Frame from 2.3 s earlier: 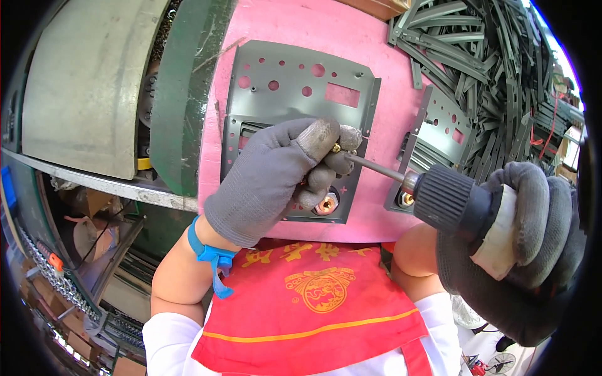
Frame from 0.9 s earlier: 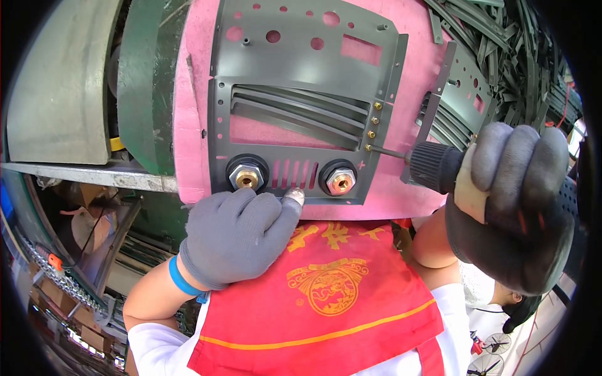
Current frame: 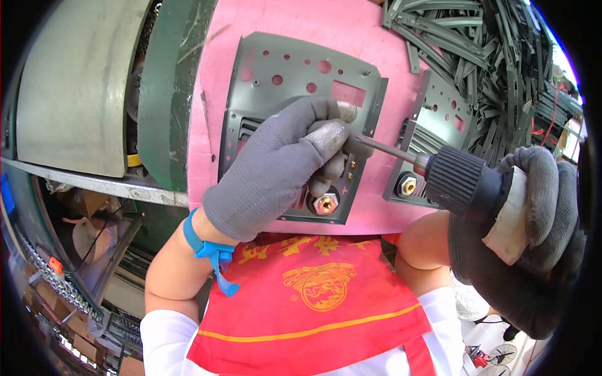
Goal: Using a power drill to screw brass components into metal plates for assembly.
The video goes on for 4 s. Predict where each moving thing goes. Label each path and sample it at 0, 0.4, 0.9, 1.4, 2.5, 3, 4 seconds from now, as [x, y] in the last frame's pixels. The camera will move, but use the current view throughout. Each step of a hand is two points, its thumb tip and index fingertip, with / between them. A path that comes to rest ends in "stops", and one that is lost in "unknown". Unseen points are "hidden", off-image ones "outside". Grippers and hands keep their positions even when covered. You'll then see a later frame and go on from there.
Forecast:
orange and black power drill: [489, 193] [492, 191] [487, 203] [475, 190] [535, 216] [529, 224] [435, 138]
grey vented metal plate: [301, 122] [301, 122] [301, 122] [306, 128] [344, 149] [339, 152] [355, 147]
handful of small brass screws: hidden [307, 164] [305, 181] hidden hidden hidden hidden
left hand: [336, 120]/[353, 123] [334, 91]/[356, 133] [321, 107]/[369, 132] [237, 175]/[228, 123] [284, 202]/[270, 145] [287, 201]/[273, 151] [304, 165]/[302, 118]

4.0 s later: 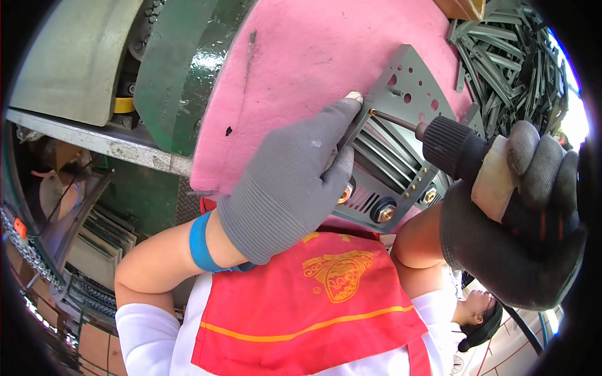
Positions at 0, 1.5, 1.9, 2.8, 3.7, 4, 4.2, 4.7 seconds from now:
orange and black power drill: [489, 167] [477, 140] [520, 203] hidden [482, 193] [483, 179] [491, 183] [469, 154]
grey vented metal plate: [395, 146] [390, 140] [400, 137] [400, 137] [405, 138] [397, 142] stops
left hand: [345, 152]/[353, 101] [328, 129]/[338, 95] [357, 75]/[362, 115] [341, 72]/[355, 84] [337, 155]/[346, 103] [335, 159]/[345, 109] [336, 156]/[347, 109] [346, 158]/[352, 113]
right hand: [557, 279]/[570, 237] [554, 244]/[559, 203] [532, 325]/[551, 277] unknown

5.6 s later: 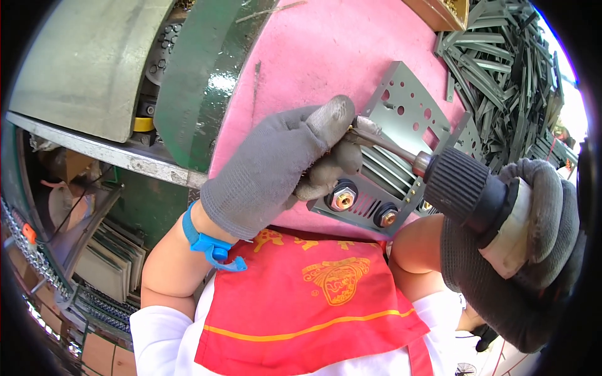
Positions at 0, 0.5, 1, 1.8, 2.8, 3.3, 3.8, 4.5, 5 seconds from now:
orange and black power drill: [489, 205] [481, 220] [452, 192] [453, 212] [492, 207] [492, 218] [452, 219] [458, 217] [520, 250]
grey vented metal plate: [390, 155] [390, 155] [390, 154] [387, 157] [389, 162] [389, 162] [386, 161] [392, 161] [356, 106]
left hand: [341, 100]/[368, 142] [344, 141]/[348, 130] [334, 179]/[338, 137] [338, 175]/[334, 133] [340, 104]/[362, 140] [353, 150]/[347, 119] [333, 184]/[336, 146] [345, 177]/[346, 139] [267, 77]/[280, 55]
right hand: [538, 320]/[546, 298] [529, 307]/[531, 281] [518, 266]/[513, 243] [487, 293]/[496, 256] [546, 310]/[549, 287] [546, 300]/[547, 275] [510, 295]/[506, 266] [507, 317]/[508, 275] [534, 266]/[530, 246]

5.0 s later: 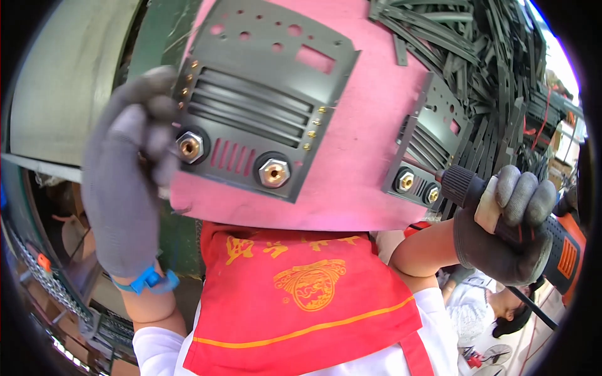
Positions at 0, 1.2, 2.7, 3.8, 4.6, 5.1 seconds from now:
orange and black power drill: [522, 226] [505, 216] [513, 229] [500, 97] [567, 164] [529, 187]
left hand: [150, 105]/[177, 79] [393, 152]/[384, 133] [357, 177]/[358, 139] [345, 158]/[343, 157] [343, 111]/[336, 132] [342, 121]/[340, 143]
right hand: [545, 246]/[536, 218] [546, 270]/[541, 243] [500, 214]/[483, 189] [433, 155]/[518, 104] [520, 196]/[573, 163] [498, 205]/[518, 169]

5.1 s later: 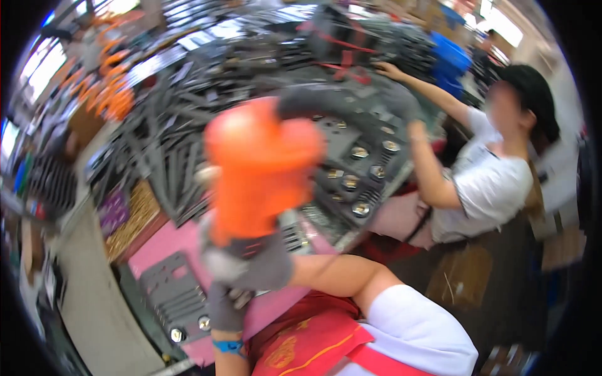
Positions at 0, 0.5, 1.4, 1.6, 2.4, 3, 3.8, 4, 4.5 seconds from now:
orange and black power drill: [256, 179] [236, 235] [229, 233] [227, 238] [208, 250] [231, 238] [246, 223] [251, 220] [227, 229]
left hand: [218, 272]/[227, 281] [238, 271]/[235, 260] [253, 275]/[242, 259] [253, 274]/[242, 260] [248, 273]/[240, 260] [205, 255]/[227, 243] [207, 252]/[247, 251] [208, 253]/[230, 245] [251, 268]/[242, 255]
right hand: [201, 257]/[200, 229] [236, 232]/[231, 230] [236, 235]/[231, 236] [230, 234]/[229, 239] [198, 247]/[207, 242] [230, 231]/[232, 223] [254, 209]/[252, 208] [256, 202]/[254, 203] [222, 211]/[225, 217]

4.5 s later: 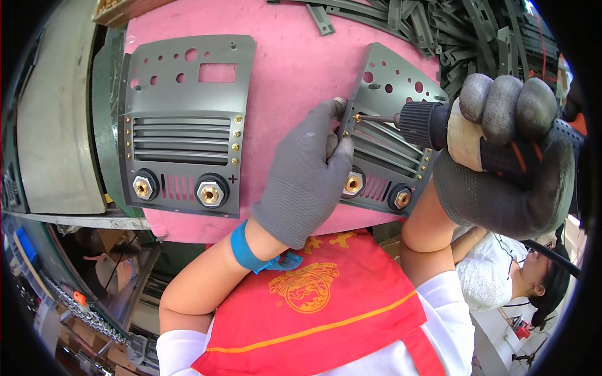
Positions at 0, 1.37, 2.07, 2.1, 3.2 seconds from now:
orange and black power drill: [489, 139] [502, 132] [493, 125] [492, 123] hidden
left hand: [343, 145]/[339, 113] [331, 70]/[360, 105] [348, 139]/[335, 103] [346, 141]/[336, 101] outside

